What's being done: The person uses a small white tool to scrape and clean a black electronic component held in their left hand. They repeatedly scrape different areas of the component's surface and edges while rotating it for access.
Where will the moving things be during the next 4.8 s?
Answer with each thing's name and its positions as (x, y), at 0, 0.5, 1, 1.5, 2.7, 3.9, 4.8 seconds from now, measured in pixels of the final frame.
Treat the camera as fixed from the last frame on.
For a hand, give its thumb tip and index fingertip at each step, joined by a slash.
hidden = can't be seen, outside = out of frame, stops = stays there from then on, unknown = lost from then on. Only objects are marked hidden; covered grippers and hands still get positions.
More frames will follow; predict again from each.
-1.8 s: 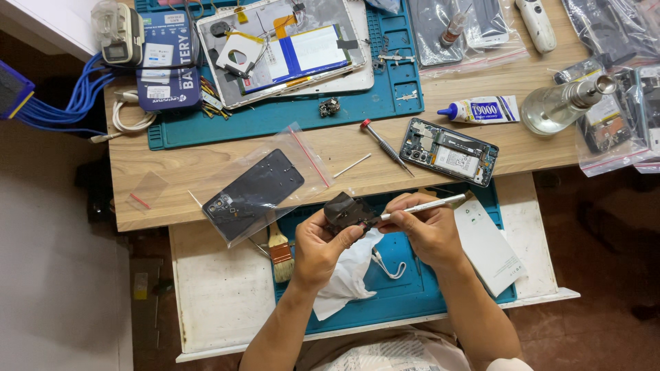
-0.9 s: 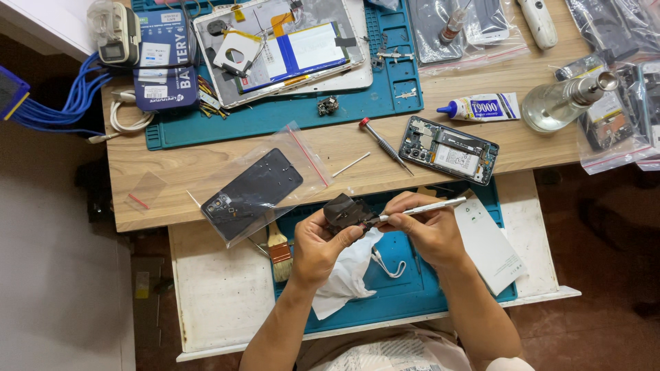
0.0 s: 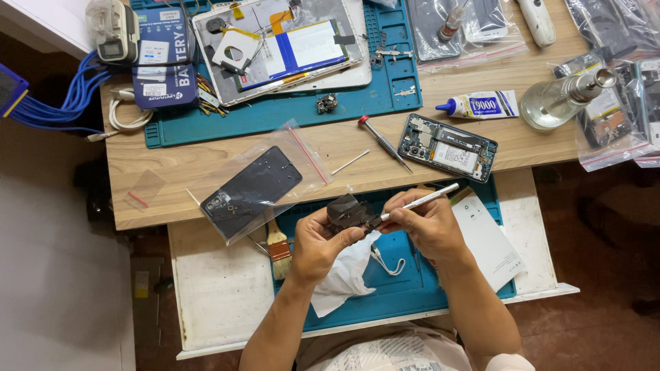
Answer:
black phone component: (351, 214) (351, 215) (350, 213) (351, 214) (350, 214) (349, 216) (374, 244)
white pen-shaped scraper tool: (419, 202) (419, 202) (422, 205) (420, 204) (420, 205) (424, 211) (433, 213)
left hand: (365, 230)/(359, 218) (366, 231)/(359, 219) (364, 228)/(357, 214) (364, 230)/(358, 218) (365, 230)/(358, 218) (364, 228)/(357, 215) (364, 247)/(369, 252)
right hand: (391, 211)/(389, 210) (394, 213)/(390, 211) (392, 217)/(393, 211) (390, 213)/(391, 213) (388, 218)/(389, 214) (390, 221)/(391, 214) (409, 229)/(410, 220)

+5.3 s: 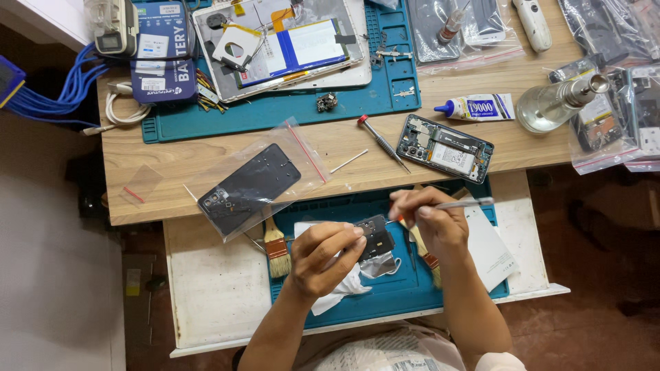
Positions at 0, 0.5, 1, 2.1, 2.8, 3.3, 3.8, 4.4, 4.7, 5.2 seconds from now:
black phone component: (373, 238) (370, 228) (369, 228) (367, 224) (362, 212) (355, 208) stops
white pen-shaped scraper tool: (445, 206) (411, 207) (408, 205) (404, 201) (383, 269) (396, 238) (397, 231) stops
left hand: (362, 237)/(370, 243) (347, 223)/(340, 206) (340, 220)/(351, 211) (346, 221)/(351, 210) (332, 208)/(336, 196) (339, 210)/(332, 201) (340, 212)/(328, 195) (351, 221)/(329, 198) stops
right hand: (421, 209)/(401, 208) (385, 222)/(392, 236) (382, 221)/(389, 235) (380, 215)/(384, 229) (380, 230)/(368, 225) (363, 227)/(362, 215) (364, 223)/(361, 213) (361, 218)/(360, 207) stops

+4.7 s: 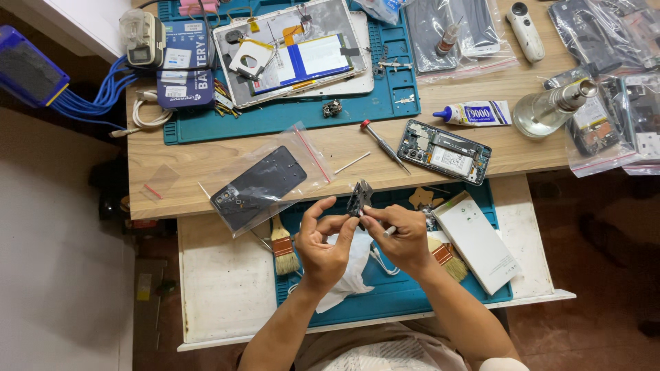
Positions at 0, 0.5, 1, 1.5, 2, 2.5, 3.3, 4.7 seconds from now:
black phone component: (359, 200) (358, 200) (358, 200) (359, 201) (370, 210) (374, 210) (376, 215) (359, 221)
white pen-shaped scraper tool: (393, 229) (392, 229) (390, 231) (377, 247) (422, 247) (393, 254) (399, 250) (405, 254)
left hand: (356, 221)/(333, 197) (355, 219)/(332, 195) (354, 218)/(333, 194) (352, 221)/(328, 197) (359, 225)/(335, 200) (361, 227)/(337, 199) (369, 232)/(349, 208) (360, 244)/(351, 204)
right hand: (364, 216)/(361, 206) (364, 215)/(360, 205) (365, 215)/(359, 206) (359, 220)/(359, 211) (385, 223)/(377, 220) (376, 221)/(361, 225) (373, 225)/(369, 233) (363, 226)/(359, 221)

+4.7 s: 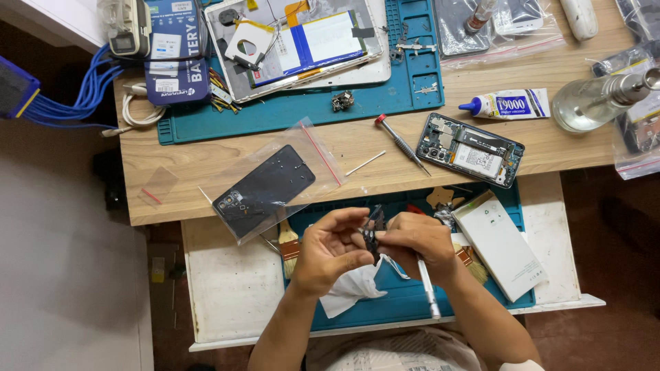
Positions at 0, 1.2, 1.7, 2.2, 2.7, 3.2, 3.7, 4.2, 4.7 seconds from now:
black phone component: (372, 233) (385, 237) (386, 245) (385, 243) (383, 232) (385, 228) (386, 230) (386, 230) (383, 215)
white pen-shaped scraper tool: (425, 276) (435, 278) (443, 288) (446, 271) (436, 257) (436, 258) (433, 257) (431, 257) (442, 246)
left hand: (373, 257)/(363, 211) (385, 266)/(357, 199) (389, 268)/(359, 215) (396, 268)/(352, 214) (394, 261)/(354, 214) (392, 259)/(355, 214) (394, 259)/(359, 221) (391, 259)/(360, 221) (363, 237)/(361, 226)
right hand: (377, 242)/(373, 237) (385, 250)/(385, 248) (395, 264)/(389, 247) (403, 258)/(395, 248) (394, 249)/(390, 238) (391, 247)/(387, 238) (393, 246)/(390, 239) (393, 248)/(390, 240) (405, 226)/(409, 204)

